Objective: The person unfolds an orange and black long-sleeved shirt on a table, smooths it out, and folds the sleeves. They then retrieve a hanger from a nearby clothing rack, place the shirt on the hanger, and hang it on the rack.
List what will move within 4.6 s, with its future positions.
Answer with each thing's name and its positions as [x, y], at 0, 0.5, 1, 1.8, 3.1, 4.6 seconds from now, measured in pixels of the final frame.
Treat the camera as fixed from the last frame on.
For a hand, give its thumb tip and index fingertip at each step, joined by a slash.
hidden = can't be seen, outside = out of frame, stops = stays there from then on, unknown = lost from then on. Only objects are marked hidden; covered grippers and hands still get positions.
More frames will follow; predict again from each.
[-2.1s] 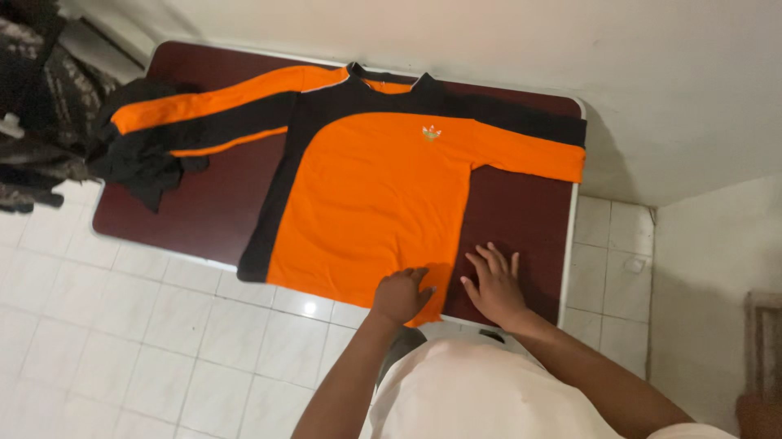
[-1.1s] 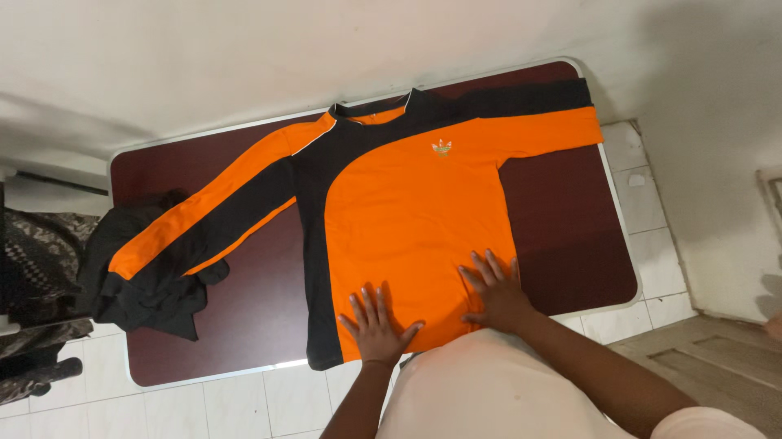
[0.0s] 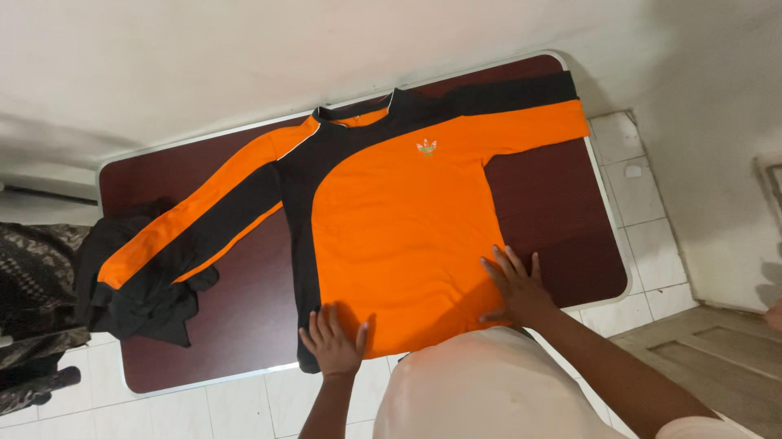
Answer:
left hand: [367, 325]/[331, 305] [431, 226]/[414, 199] [463, 138]/[444, 112] [395, 184]/[367, 163] [331, 352]/[317, 316] outside
right hand: [481, 321]/[486, 261] [478, 209]/[488, 179] [469, 134]/[476, 102] [492, 152]/[509, 116] [380, 313]/[395, 278] outside/[202, 434]

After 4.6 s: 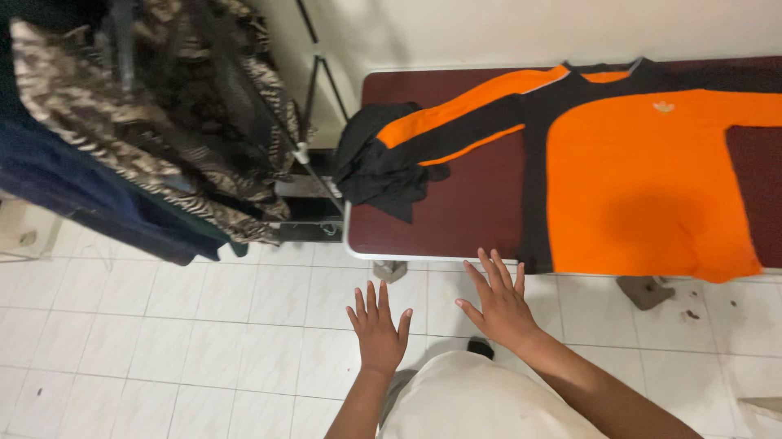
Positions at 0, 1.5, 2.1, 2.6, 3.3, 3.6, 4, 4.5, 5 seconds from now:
left hand: [409, 311]/[381, 284] [231, 233]/[202, 202] [136, 112]/[89, 63] outside outside outside outside outside outside
right hand: [459, 303]/[469, 264] [255, 243]/[257, 202] [130, 130]/[119, 79] [46, 5]/outside outside outside outside outside outside

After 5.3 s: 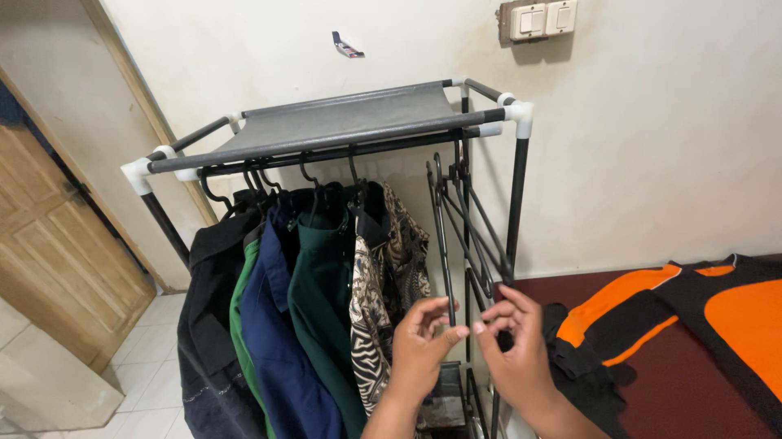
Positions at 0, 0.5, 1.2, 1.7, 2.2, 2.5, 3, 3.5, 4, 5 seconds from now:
black plastic hanger: [445, 262] [426, 419] outside outside outside outside outside outside outside outside
left hand: [465, 331]/[450, 302] outside outside outside outside outside outside outside outside outside
right hand: [480, 329]/[503, 293] [474, 398]/[477, 362] outside outside outside outside outside outside outside outside

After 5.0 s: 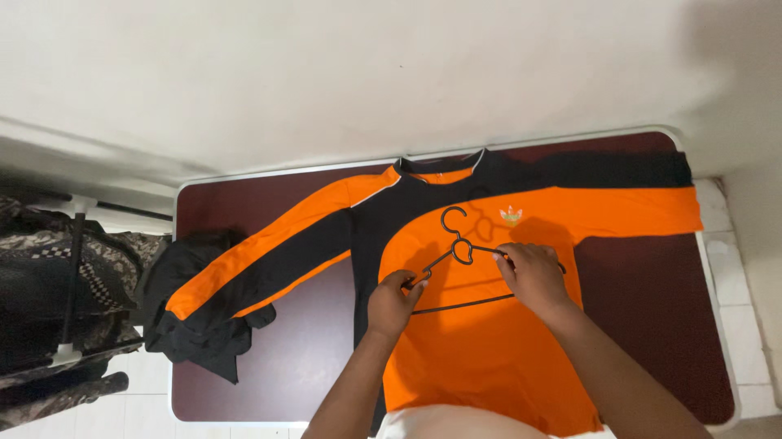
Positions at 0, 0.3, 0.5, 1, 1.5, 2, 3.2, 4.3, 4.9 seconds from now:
black plastic hanger: [464, 268] [470, 242] [473, 215] [476, 165] [486, 154] [488, 149] [438, 155] [415, 165] [412, 172]
left hand: [425, 282]/[411, 275] [428, 256]/[414, 250] [428, 229]/[418, 222] [407, 170]/[395, 157] [405, 162]/[396, 157] [404, 165]/[394, 169] [410, 163]/[404, 161] [408, 166]/[404, 156] [412, 165]/[409, 154]
right hand: [495, 257]/[500, 255] [501, 232]/[506, 227] [504, 206]/[510, 202] [509, 157]/[515, 152] [520, 147]/[526, 141] [525, 143]/[531, 137] [474, 151]/[475, 146] [480, 165]/[498, 154] [477, 166]/[496, 139]

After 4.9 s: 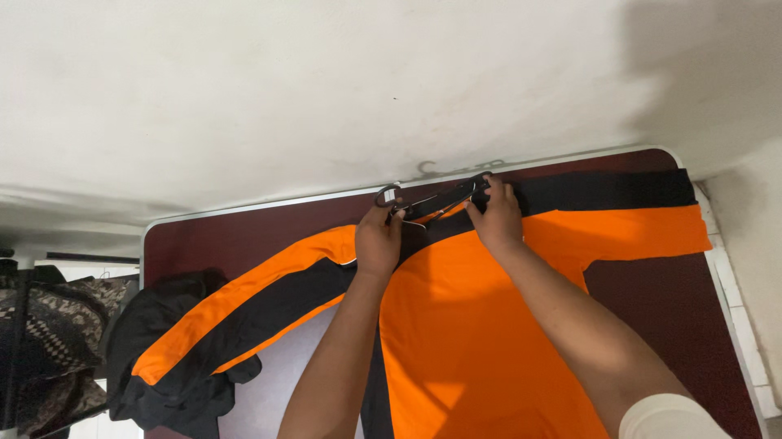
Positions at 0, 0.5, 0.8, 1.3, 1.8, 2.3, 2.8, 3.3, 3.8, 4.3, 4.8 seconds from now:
black plastic hanger: [401, 216] [401, 213] [401, 212] [400, 210] [398, 211] [399, 212] [409, 212] [427, 202] [442, 199] [440, 204] [444, 216]
left hand: [402, 212]/[397, 200] [398, 209]/[398, 197] [398, 210]/[399, 197] [400, 208]/[400, 198] [397, 209]/[398, 203] [399, 211]/[401, 201] [408, 210]/[404, 199] [401, 211]/[398, 202] [410, 212]/[403, 204] [408, 212]/[404, 209] [411, 221]/[405, 214]
right hand: [469, 204]/[487, 176] [488, 196]/[495, 183] [490, 188]/[495, 184] [503, 183]/[508, 185] [501, 185]/[499, 182] [497, 182]/[494, 179] [467, 209]/[464, 190] [474, 198]/[474, 192] [485, 196]/[484, 190] [485, 204]/[485, 189] [492, 216]/[495, 198]

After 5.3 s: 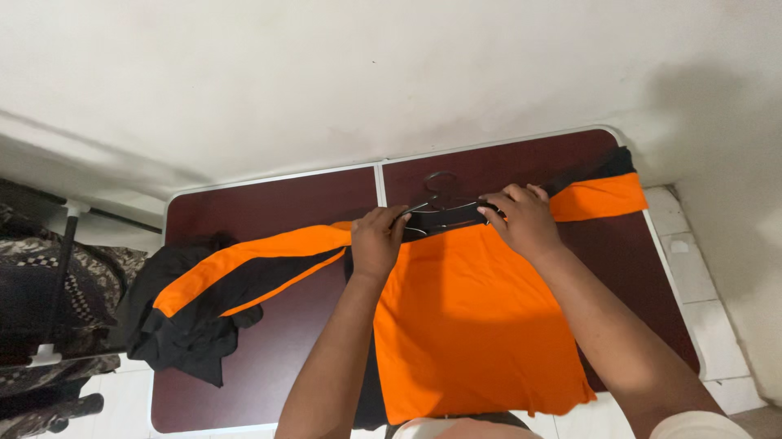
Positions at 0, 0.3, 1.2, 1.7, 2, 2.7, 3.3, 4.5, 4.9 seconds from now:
orange and black long-sleeved shirt: [464, 311] [464, 311] [464, 311] [464, 311] [464, 311] [464, 311] outside outside outside
black plastic hanger: [440, 211] [448, 245] [440, 419] outside outside outside outside outside outside
left hand: [408, 214]/[403, 208] [411, 249]/[407, 240] [398, 432]/[390, 419] outside outside outside outside outside outside
right hand: [484, 212]/[486, 201] [493, 244]/[495, 233] [488, 420]/[495, 396] outside outside outside outside outside outside

